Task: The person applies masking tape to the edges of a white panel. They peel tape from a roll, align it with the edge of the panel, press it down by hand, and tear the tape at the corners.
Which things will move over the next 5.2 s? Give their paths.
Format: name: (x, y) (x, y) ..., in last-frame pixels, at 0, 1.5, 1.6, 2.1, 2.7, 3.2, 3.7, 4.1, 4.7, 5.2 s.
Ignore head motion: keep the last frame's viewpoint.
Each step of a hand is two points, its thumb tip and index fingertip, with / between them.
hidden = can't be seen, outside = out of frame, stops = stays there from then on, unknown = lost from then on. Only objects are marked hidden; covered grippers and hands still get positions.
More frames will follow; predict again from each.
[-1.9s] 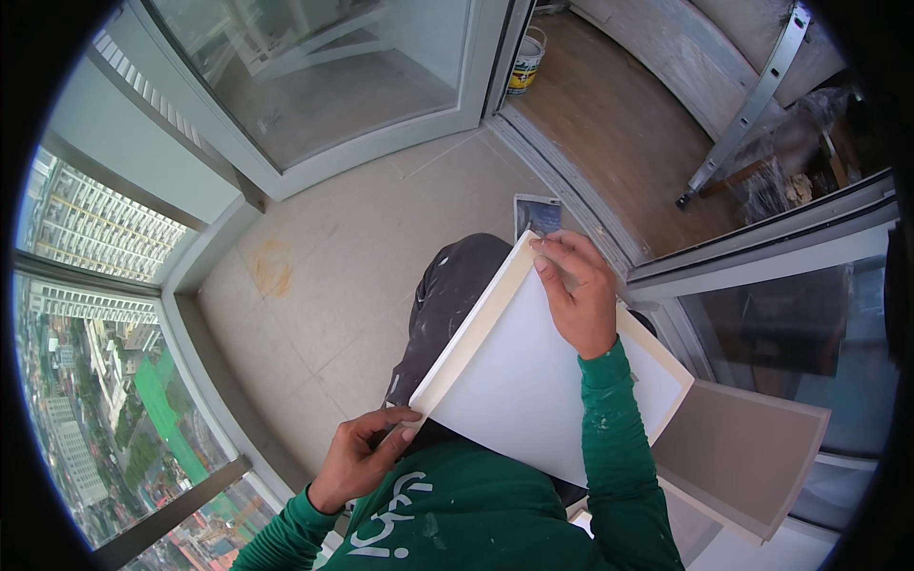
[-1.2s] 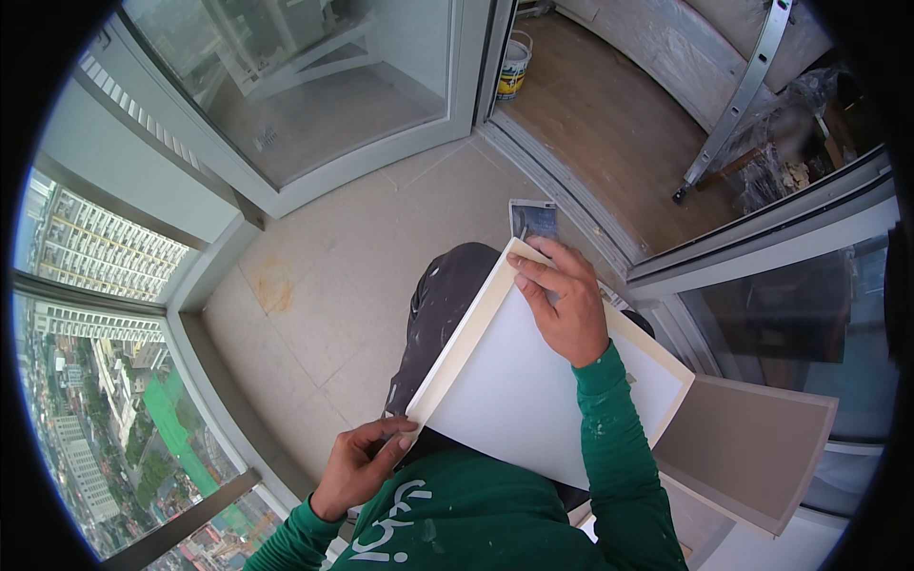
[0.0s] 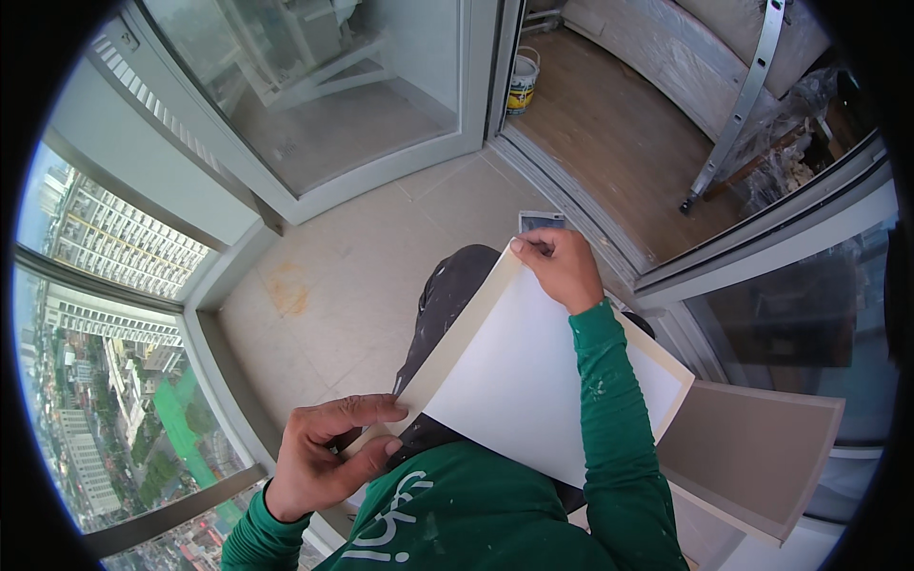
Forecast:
left hand: (389, 450)/(399, 413) (396, 439)/(399, 415) (401, 440)/(403, 418) (412, 438)/(415, 415) stops
right hand: (513, 243)/(521, 242) (509, 261)/(519, 240) stops

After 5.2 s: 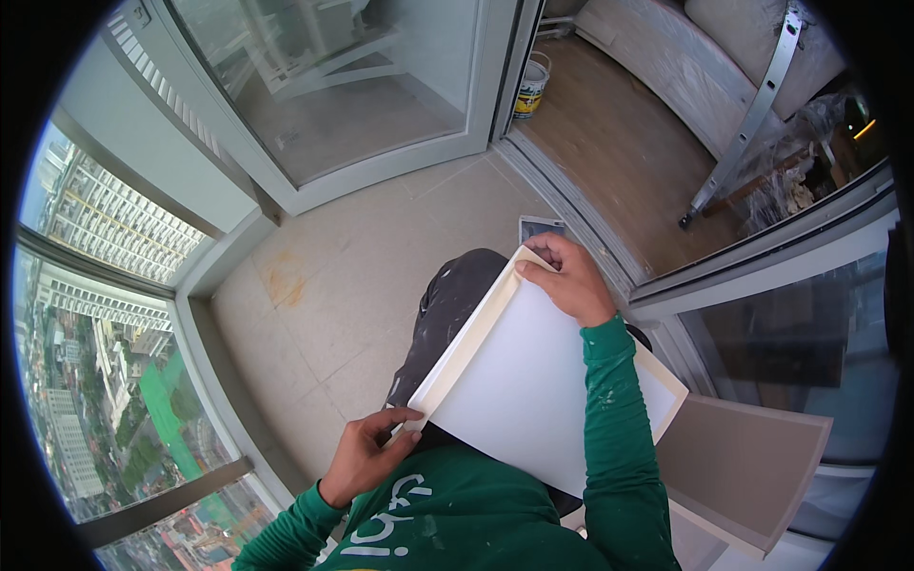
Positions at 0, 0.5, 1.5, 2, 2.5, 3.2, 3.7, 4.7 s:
right hand: (519, 264)/(525, 249) (519, 265)/(525, 251) (520, 262)/(525, 255) (518, 263)/(526, 251) (514, 265)/(529, 250) (499, 292)/(530, 244) (519, 252)/(529, 247) (518, 275)/(530, 250)

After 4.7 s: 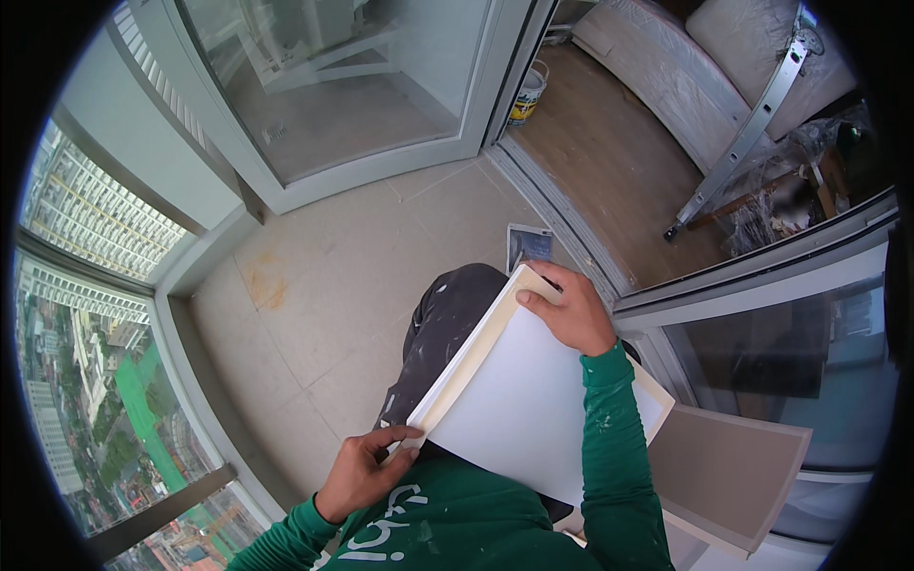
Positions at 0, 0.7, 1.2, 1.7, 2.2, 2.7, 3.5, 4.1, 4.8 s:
left hand: (413, 455)/(419, 434) (415, 456)/(419, 436) (410, 464)/(412, 445) (409, 471)/(413, 450) (409, 468)/(413, 447) (412, 479)/(415, 457) (409, 465)/(410, 443) stops
right hand: (519, 292)/(530, 266) (506, 303)/(533, 259) (518, 285)/(531, 262) (518, 284)/(531, 262) (518, 284)/(530, 261) (517, 284)/(530, 261) (517, 284)/(528, 259) (509, 295)/(529, 261) (503, 305)/(528, 259)

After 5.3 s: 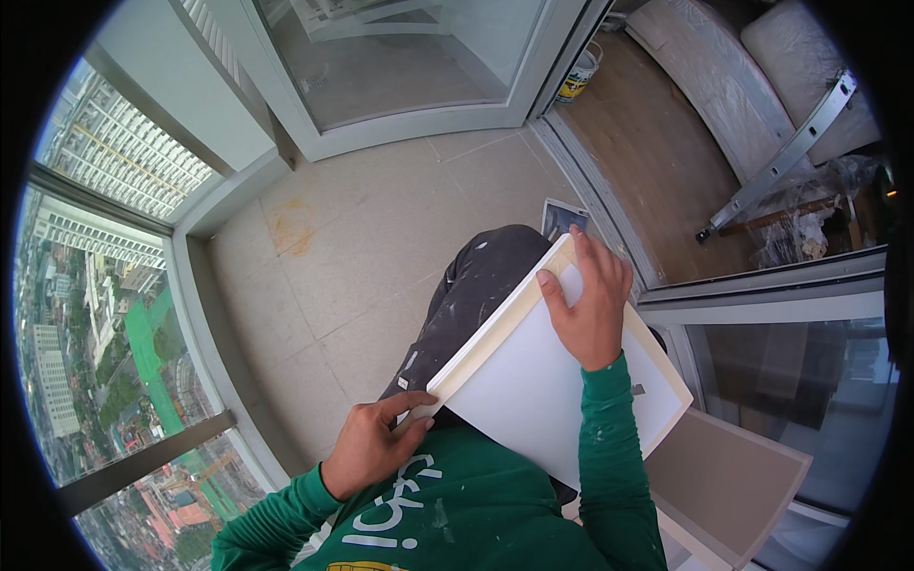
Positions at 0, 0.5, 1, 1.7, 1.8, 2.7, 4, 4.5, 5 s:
right hand: (541, 276)/(577, 230) (529, 292)/(573, 238) (519, 305)/(565, 244) unknown

